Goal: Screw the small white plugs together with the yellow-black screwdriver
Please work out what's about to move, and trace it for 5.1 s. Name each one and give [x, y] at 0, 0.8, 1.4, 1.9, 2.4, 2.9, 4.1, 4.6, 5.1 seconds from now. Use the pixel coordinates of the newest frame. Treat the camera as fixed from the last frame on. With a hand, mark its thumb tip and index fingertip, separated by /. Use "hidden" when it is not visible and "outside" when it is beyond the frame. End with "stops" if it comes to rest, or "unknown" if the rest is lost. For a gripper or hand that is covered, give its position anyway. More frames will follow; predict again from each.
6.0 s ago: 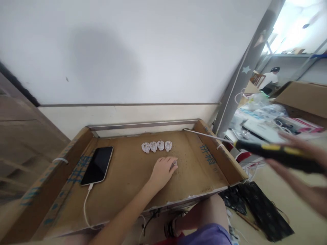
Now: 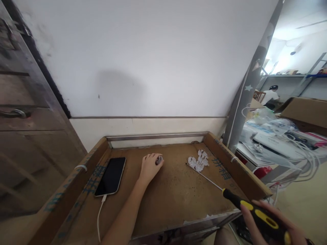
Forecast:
yellow-black screwdriver: [235, 199] [209, 153] [198, 155] [189, 152] [188, 154] hidden [187, 157] [187, 157] [187, 161]
small white plug: [159, 160] [168, 170] [172, 181] [173, 189] [174, 189] [174, 190] [174, 191] stops
left hand: [162, 160]/[162, 158] [172, 176]/[170, 166] [176, 188]/[173, 179] [175, 194]/[173, 183] [176, 195]/[174, 183] [177, 193]/[174, 183] [174, 189]/[174, 183] [174, 189]/[176, 185] [174, 189]/[177, 188]
right hand: [240, 204]/[258, 199] [227, 132]/[230, 144] [204, 125]/[209, 137] [189, 143]/[182, 138] [192, 146]/[180, 139] unknown

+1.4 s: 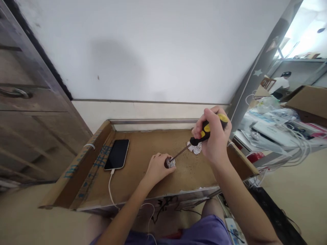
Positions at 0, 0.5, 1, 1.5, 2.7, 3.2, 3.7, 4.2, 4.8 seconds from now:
yellow-black screwdriver: [196, 140] [188, 137] [186, 139] hidden [186, 141] [186, 141] [185, 145] [187, 143] [188, 144]
small white plug: [171, 163] [171, 169] stops
left hand: [174, 168]/[172, 160] [173, 172]/[172, 163] [174, 173]/[172, 163] [175, 172]/[172, 163] [172, 168]/[172, 163] [172, 168]/[174, 165] stops
right hand: [204, 110]/[208, 122] [188, 127]/[182, 122] [192, 129]/[180, 123] unknown

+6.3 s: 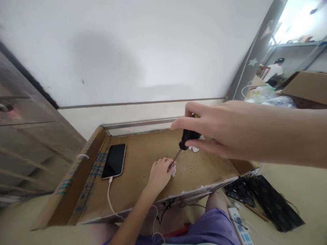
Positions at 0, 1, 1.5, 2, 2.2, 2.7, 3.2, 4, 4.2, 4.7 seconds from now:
yellow-black screwdriver: [184, 143] [181, 137] [180, 137] [187, 132] [188, 130] [201, 158] stops
small white plug: [173, 169] [172, 162] [171, 162] [171, 161] [170, 161] [170, 161] [170, 161] [166, 153] stops
left hand: [173, 167]/[175, 165] [172, 161]/[175, 157] [172, 161]/[175, 158] [171, 160]/[171, 151] [166, 155]/[167, 152] [161, 151]/[161, 148] [156, 152]/[160, 148] [165, 160]/[165, 150] stops
right hand: [193, 140]/[174, 131] [189, 134]/[174, 132] [190, 135]/[176, 134] [207, 129]/[190, 129] [209, 128]/[191, 128] [215, 168]/[210, 164] [174, 167]/[176, 160] [164, 152]/[166, 148] [165, 152]/[167, 148] [167, 151]/[168, 147]

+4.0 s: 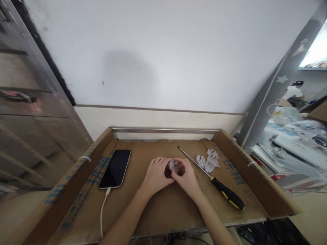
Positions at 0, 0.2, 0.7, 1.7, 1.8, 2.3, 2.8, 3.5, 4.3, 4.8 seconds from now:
yellow-black screwdriver: [215, 181] [215, 181] [215, 181] [215, 181] [215, 181] [215, 181] [215, 181] [234, 178] [246, 172] [244, 168]
small white plug: [174, 167] [174, 167] [173, 167] [176, 175] [176, 175] [179, 173] [176, 173] [183, 178] stops
clear plastic plug cover: [178, 167] [178, 167] [180, 167] [183, 160] [184, 160] [190, 159] [187, 167] [189, 174] stops
left hand: [172, 176]/[173, 163] [173, 177]/[174, 163] [174, 176]/[172, 163] [167, 164]/[168, 163] [167, 165]/[168, 164] [181, 178]/[182, 177] [171, 160]/[172, 159] [187, 181]/[187, 181] stops
right hand: [173, 166]/[174, 161] [174, 166]/[175, 161] [176, 165]/[177, 160] [183, 160]/[182, 157] [186, 158]/[186, 155] [192, 157]/[192, 154] [189, 165]/[191, 161] [250, 195]/[249, 180] [271, 140]/[272, 158] [266, 136]/[267, 154]

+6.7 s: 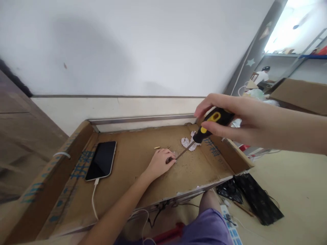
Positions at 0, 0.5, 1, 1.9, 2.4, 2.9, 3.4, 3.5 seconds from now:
right hand: [206, 126]/[200, 122] [209, 136]/[202, 125] unknown

